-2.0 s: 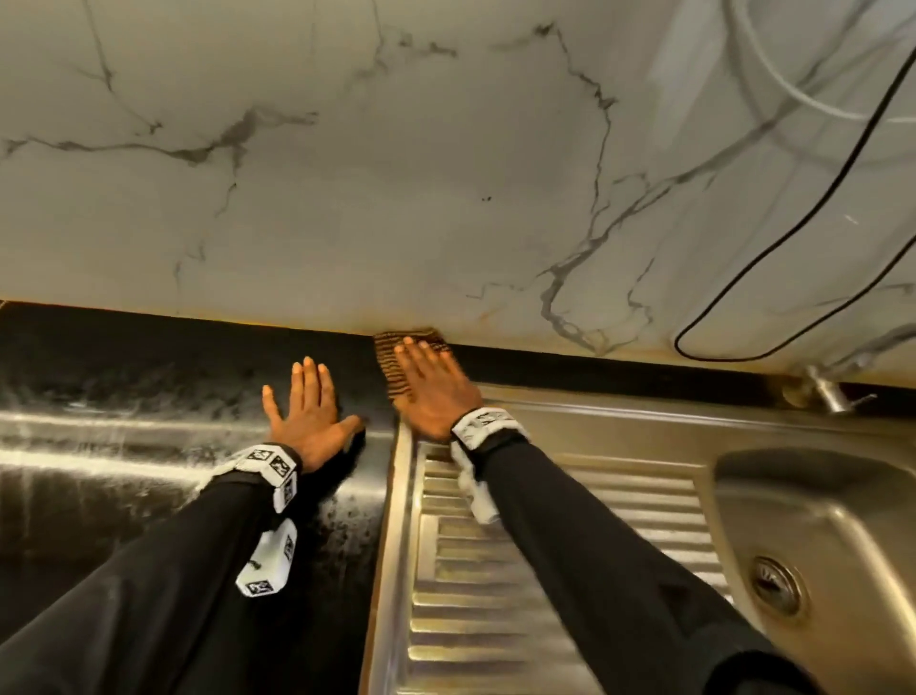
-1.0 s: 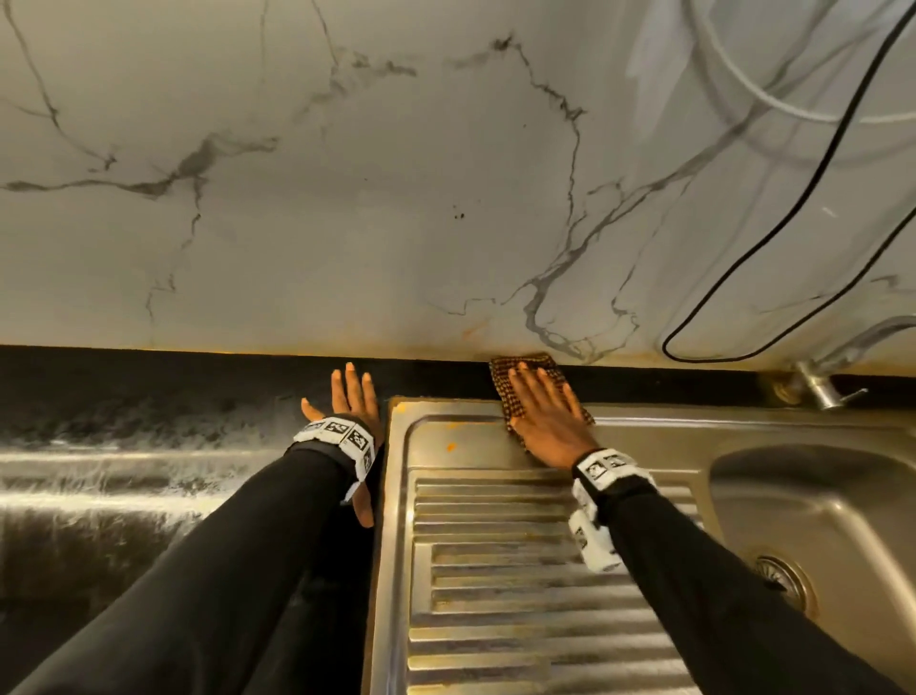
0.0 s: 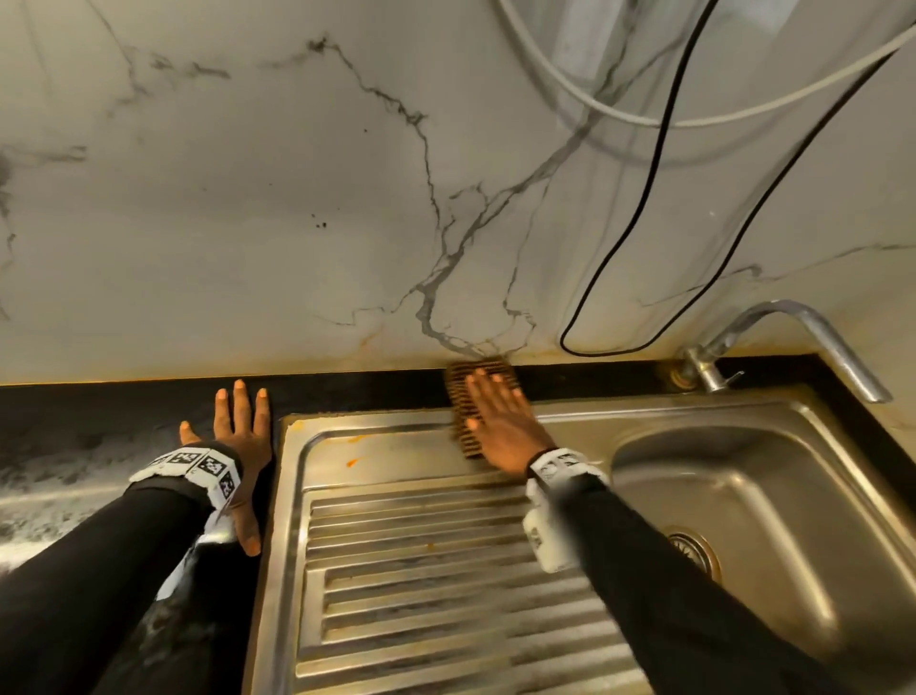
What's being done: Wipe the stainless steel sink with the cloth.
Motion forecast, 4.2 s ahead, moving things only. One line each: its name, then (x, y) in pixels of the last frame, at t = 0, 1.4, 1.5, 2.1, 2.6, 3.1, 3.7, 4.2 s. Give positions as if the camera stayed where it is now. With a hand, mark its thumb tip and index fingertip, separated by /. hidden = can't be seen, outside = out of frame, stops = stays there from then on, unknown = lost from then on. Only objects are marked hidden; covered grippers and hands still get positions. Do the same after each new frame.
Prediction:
brown checkered cloth: (481, 397) (637, 376) (641, 378) (651, 384) (382, 400) (283, 490) (381, 428) (624, 412)
right hand: (473, 416)/(472, 377) (627, 394)/(633, 365) (626, 393)/(636, 365) (639, 393)/(663, 374) (370, 419)/(367, 382) (248, 535)/(267, 480) (385, 438)/(380, 408) (636, 434)/(629, 389)

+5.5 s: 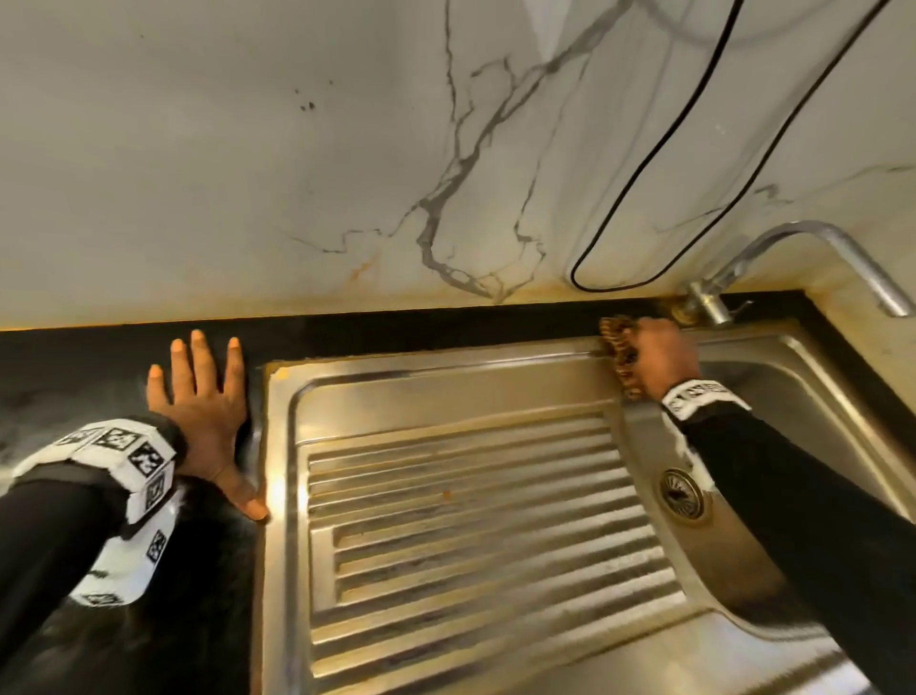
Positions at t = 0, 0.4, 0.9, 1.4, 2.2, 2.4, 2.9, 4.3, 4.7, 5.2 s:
brown checkered cloth: (627, 353) (584, 353) (312, 421) (565, 374) (593, 361) (523, 377) (321, 494) outside outside (759, 638)
right hand: (646, 350)/(643, 348) (606, 368)/(594, 351) (291, 444)/(296, 442) (545, 409)/(576, 366) (551, 372)/(601, 350) (468, 387)/(528, 361) (249, 559)/(296, 480) outside outside (746, 688)/(710, 597)

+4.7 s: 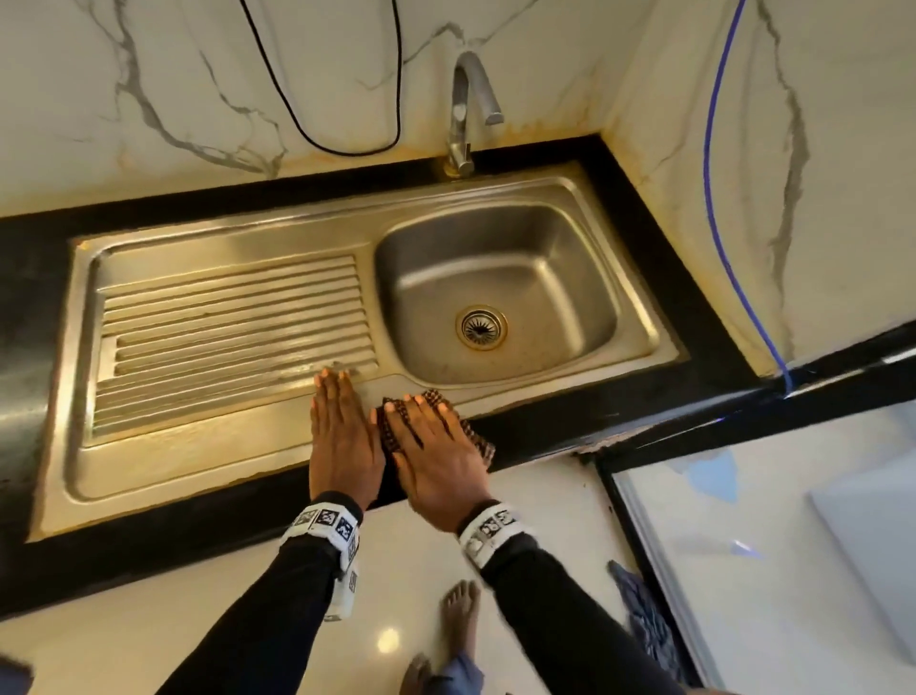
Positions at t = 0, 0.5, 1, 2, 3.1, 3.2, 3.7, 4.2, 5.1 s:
brown checkered cloth: (432, 427) (395, 377) (497, 395) (642, 349) (649, 351) (623, 358) (644, 317) (571, 394) (708, 345)
left hand: (372, 413)/(339, 377) (352, 405)/(313, 376) (356, 408)/(315, 379) (370, 406)/(320, 377) (474, 376)/(414, 356) (475, 375)/(414, 353) (464, 376)/(410, 355) (447, 380)/(402, 358) (561, 353)/(500, 336)
right hand: (401, 453)/(398, 405) (360, 398)/(367, 356) (487, 416)/(483, 385) (626, 362)/(635, 346) (635, 381)/(644, 354) (600, 380)/(602, 358) (644, 338)/(640, 303) (570, 430)/(563, 384) (693, 380)/(703, 341)

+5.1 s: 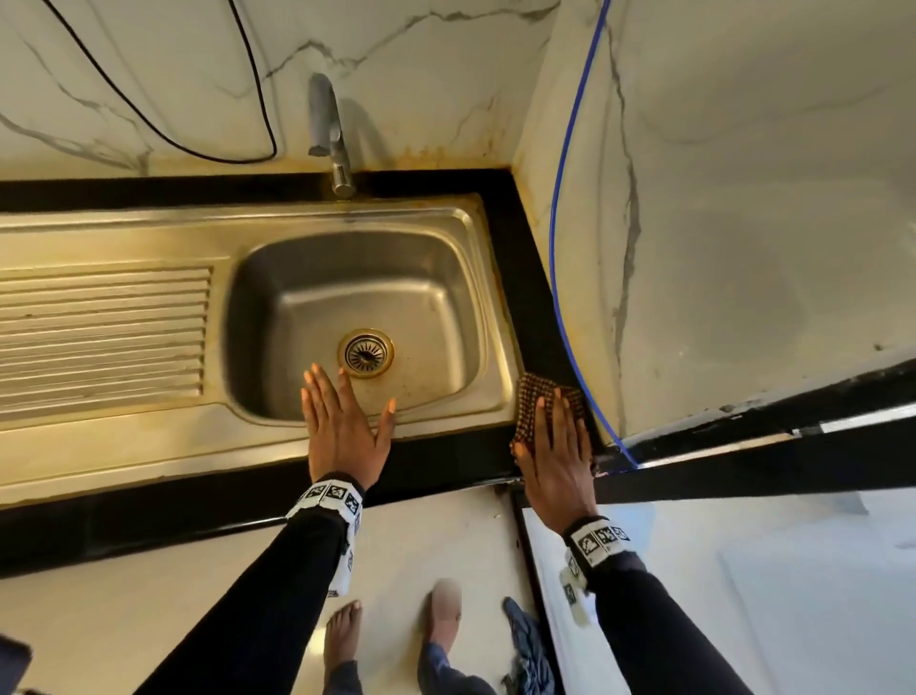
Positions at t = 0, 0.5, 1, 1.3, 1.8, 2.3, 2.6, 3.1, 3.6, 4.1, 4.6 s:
brown checkered cloth: (548, 410) (559, 410) (530, 311) (520, 310) (502, 282) (486, 289) (518, 388) (520, 278) (499, 296) (470, 216) (470, 220)
left hand: (391, 401)/(338, 374) (389, 398)/(336, 372) (392, 402)/(337, 374) (389, 399)/(337, 372) (383, 399)/(334, 372) (379, 399)/(330, 371) (379, 399)/(328, 373) (382, 399)/(330, 372) (388, 401)/(338, 369) (352, 410)/(308, 372) (350, 409)/(304, 370)
right hand: (525, 445)/(547, 404) (541, 441)/(554, 404) (502, 334)/(526, 300) (492, 338)/(505, 301) (480, 310)/(479, 275) (470, 324)/(466, 284) (498, 426)/(509, 388) (497, 299)/(518, 266) (478, 328)/(478, 290) (455, 246)/(457, 212) (458, 251)/(457, 217)

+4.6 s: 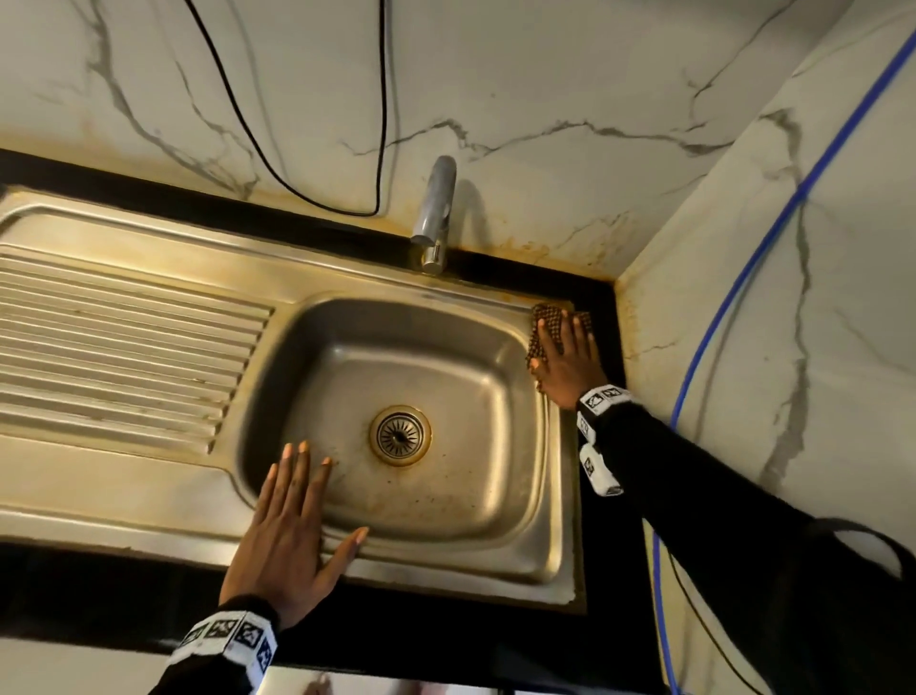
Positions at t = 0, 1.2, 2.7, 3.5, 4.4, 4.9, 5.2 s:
brown checkered cloth: (558, 332) (588, 306) (580, 288) (584, 294) (585, 296) (585, 367) (584, 292)
left hand: (362, 531)/(327, 460) (359, 529)/(326, 459) (359, 545)/(328, 493) (358, 539)/(332, 476) (360, 532)/(333, 471) (359, 530)/(330, 466) (360, 542)/(328, 494)
right hand: (535, 362)/(544, 324) (538, 326)/(601, 302) (539, 316)/(595, 280) (570, 307)/(597, 286) (571, 321)/(603, 283) (566, 402)/(594, 357) (543, 308)/(597, 282)

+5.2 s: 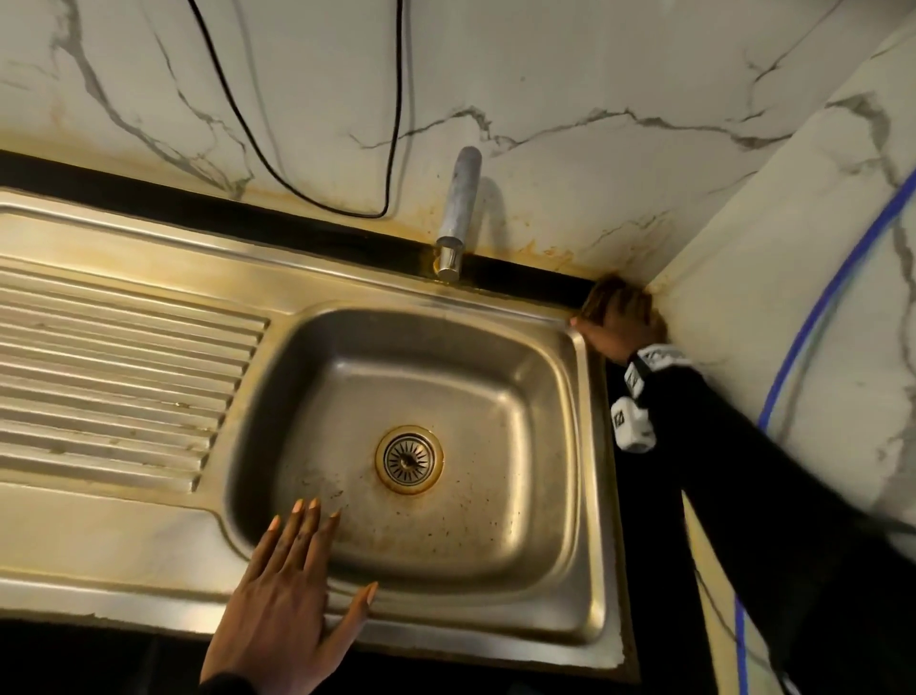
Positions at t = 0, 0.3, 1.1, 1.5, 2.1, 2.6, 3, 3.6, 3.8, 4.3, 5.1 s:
brown checkered cloth: (613, 301) (603, 312) (552, 331) (568, 340) (382, 291) (401, 270) (306, 255) (568, 342) (580, 427) (274, 658) (210, 415)
left hand: (372, 596)/(332, 535) (370, 597)/(328, 538) (373, 589)/(343, 503) (346, 594)/(318, 515) (272, 547)/(230, 467) (270, 544)/(219, 458) (270, 544)/(215, 456) (269, 544)/(222, 463) (268, 549)/(216, 464) (58, 559)/(35, 479) outside
right hand: (568, 319)/(625, 291) (569, 334)/(599, 303) (545, 361)/(538, 320) (567, 367)/(562, 322) (413, 322)/(367, 278) (382, 296)/(404, 253) (285, 290)/(280, 242) (588, 380)/(567, 337) (588, 479)/(568, 437) outside/(221, 663) (179, 453)/(208, 391)

